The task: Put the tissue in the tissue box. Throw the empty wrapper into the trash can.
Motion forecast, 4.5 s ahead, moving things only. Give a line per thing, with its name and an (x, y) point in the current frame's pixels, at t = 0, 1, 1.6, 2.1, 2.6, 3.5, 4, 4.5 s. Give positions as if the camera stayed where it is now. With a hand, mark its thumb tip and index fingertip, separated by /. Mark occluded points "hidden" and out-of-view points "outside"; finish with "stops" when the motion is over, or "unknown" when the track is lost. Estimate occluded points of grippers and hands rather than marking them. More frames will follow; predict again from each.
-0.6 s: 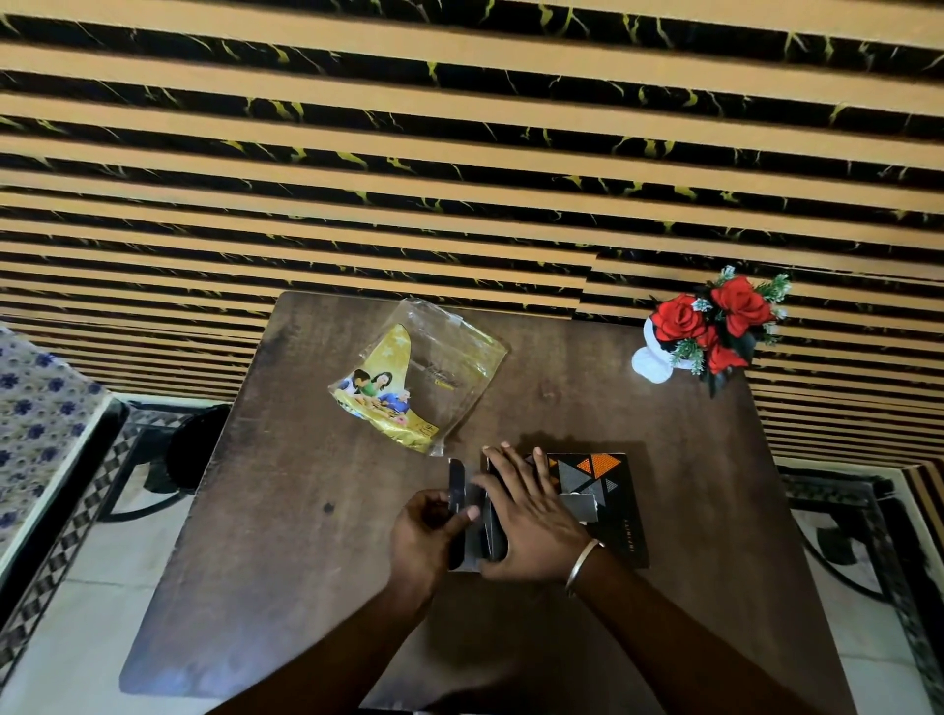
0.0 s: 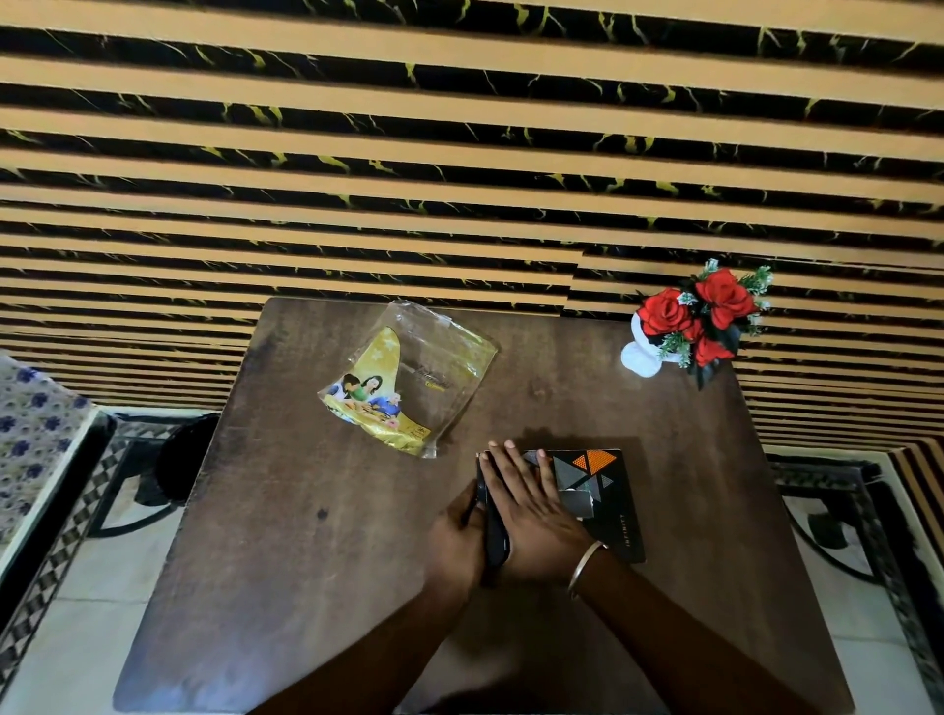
black tissue box with orange triangles: (561, 509) (553, 509) (557, 369) (516, 344) (507, 335) (509, 335) (508, 331) (515, 328)
clear and yellow plastic wrapper: (409, 379) (409, 379) (409, 379) (409, 379) (409, 379) (409, 379) (409, 379) (383, 375)
left hand: (483, 500)/(486, 477) (517, 487)/(481, 458) (514, 341)/(517, 330) (476, 314)/(479, 307) (465, 301)/(471, 299) (468, 303)/(472, 299) (461, 293)/(450, 284) (359, 396)/(343, 322)
right hand: (472, 570)/(484, 452) (599, 492)/(604, 474) (601, 343)/(609, 342) (561, 319)/(572, 318) (550, 313)/(549, 315) (552, 312)/(557, 312) (553, 302)/(573, 297) (417, 420)/(404, 343)

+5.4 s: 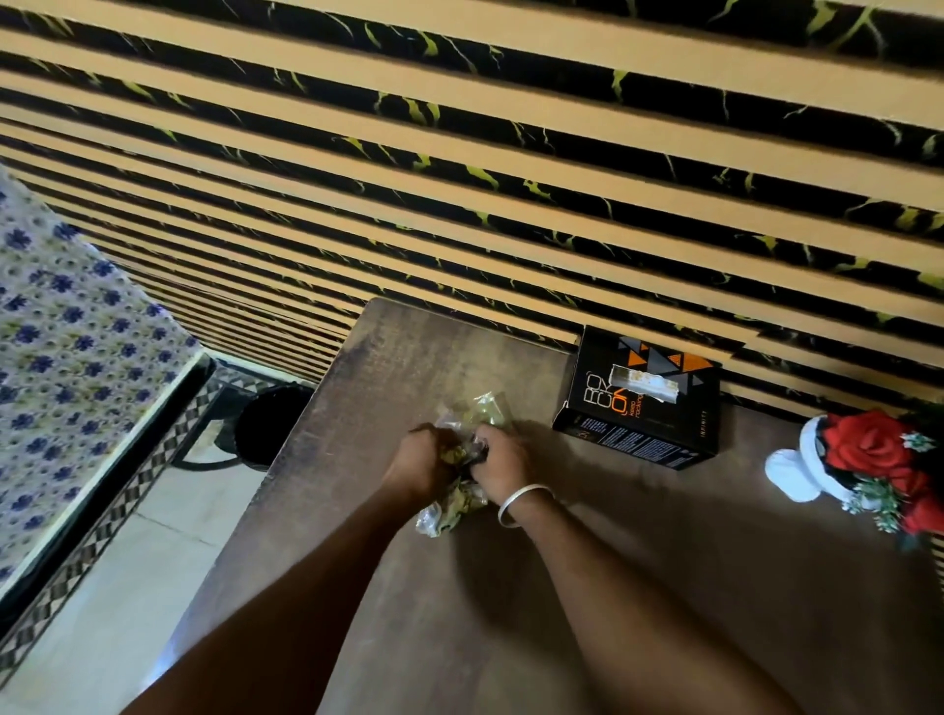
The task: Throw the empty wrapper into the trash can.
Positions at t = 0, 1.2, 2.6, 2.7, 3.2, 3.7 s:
clear and yellow plastic wrapper: (462, 463) outside (167, 375) (197, 386) (266, 403) (287, 421)
left hand: (458, 466)/(460, 450) outside (172, 393)/(174, 386) (198, 406)/(201, 404) (265, 420)/(274, 407) (289, 449)/(300, 438)
right hand: (478, 470)/(469, 454) outside (177, 389)/(187, 381) (204, 402)/(213, 394) (267, 421)/(269, 413) (285, 435)/(292, 439)

